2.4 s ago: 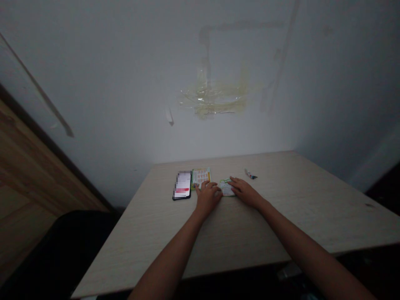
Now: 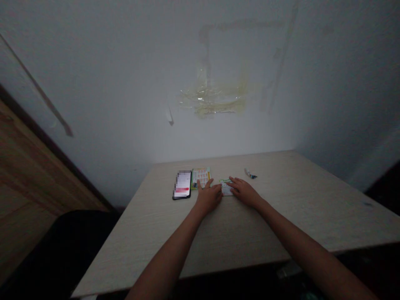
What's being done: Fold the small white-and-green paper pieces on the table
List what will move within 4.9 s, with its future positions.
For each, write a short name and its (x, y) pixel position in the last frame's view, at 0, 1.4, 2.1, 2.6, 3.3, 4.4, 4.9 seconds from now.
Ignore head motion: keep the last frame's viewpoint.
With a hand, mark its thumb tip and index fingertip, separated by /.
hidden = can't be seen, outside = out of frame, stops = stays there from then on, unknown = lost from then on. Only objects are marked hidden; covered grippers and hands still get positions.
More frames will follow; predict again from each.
right hand: (231, 190)/(226, 183) (234, 187)/(233, 186) (236, 193)/(233, 187) (237, 196)/(233, 187) (236, 189)/(234, 188) (234, 186)/(230, 178) (233, 184)/(231, 183)

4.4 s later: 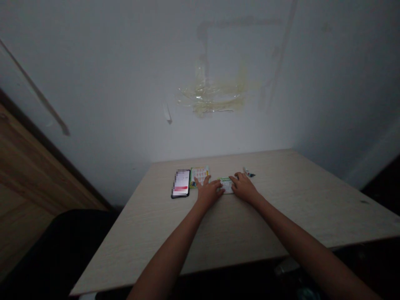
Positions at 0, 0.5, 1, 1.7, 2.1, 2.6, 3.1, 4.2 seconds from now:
right hand: (233, 185)/(229, 177) (232, 183)/(230, 181) (233, 184)/(230, 182) (233, 187)/(231, 185) (232, 187)/(231, 186) (235, 192)/(232, 186) (233, 186)/(232, 187) (236, 189)/(234, 190)

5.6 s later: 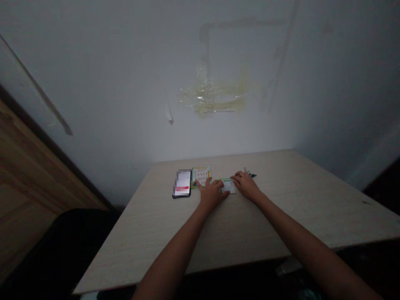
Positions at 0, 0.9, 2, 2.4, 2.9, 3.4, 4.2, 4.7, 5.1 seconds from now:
right hand: (234, 180)/(230, 178) (233, 183)/(232, 181) (236, 193)/(233, 184) (236, 189)/(234, 189) (234, 183)/(232, 182) (234, 180)/(231, 178) (233, 185)/(231, 181) (235, 192)/(232, 183) (237, 193)/(233, 185)

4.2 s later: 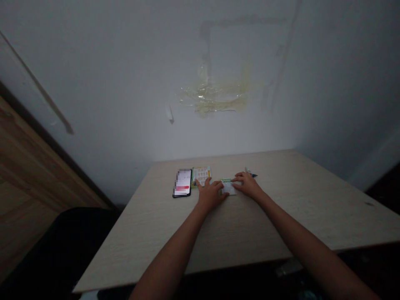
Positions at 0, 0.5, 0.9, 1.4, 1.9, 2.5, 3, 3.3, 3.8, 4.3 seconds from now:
right hand: (233, 184)/(232, 181) (236, 192)/(233, 183) (237, 193)/(233, 185) (236, 186)/(234, 187) (235, 182)/(232, 180) (235, 183)/(232, 179) (235, 186)/(233, 181) (236, 191)/(233, 183) (237, 192)/(235, 186) (236, 183)/(235, 183)

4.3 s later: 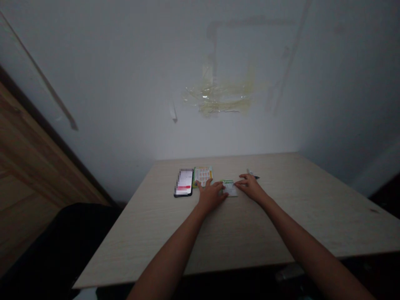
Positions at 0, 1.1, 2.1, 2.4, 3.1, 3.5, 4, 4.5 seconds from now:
right hand: (237, 185)/(236, 184) (237, 184)/(232, 179) (236, 186)/(233, 182) (236, 191)/(234, 184) (238, 195)/(235, 186) (238, 189)/(235, 188) (236, 183)/(234, 181) (235, 184)/(232, 179)

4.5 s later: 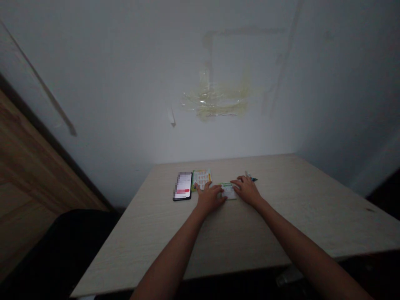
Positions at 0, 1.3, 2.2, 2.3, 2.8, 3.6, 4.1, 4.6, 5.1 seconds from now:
left hand: (226, 199)/(224, 191) (225, 201)/(225, 191) (224, 194)/(225, 191) (224, 194)/(225, 191) (224, 196)/(221, 183) (222, 195)/(222, 191) stops
right hand: (234, 187)/(231, 182) (232, 198)/(229, 197) (230, 198)/(229, 196) (230, 198)/(230, 196) (233, 193)/(227, 185) (237, 191)/(234, 189) (236, 194)/(232, 188) (235, 198)/(231, 190) (234, 196)/(231, 191)

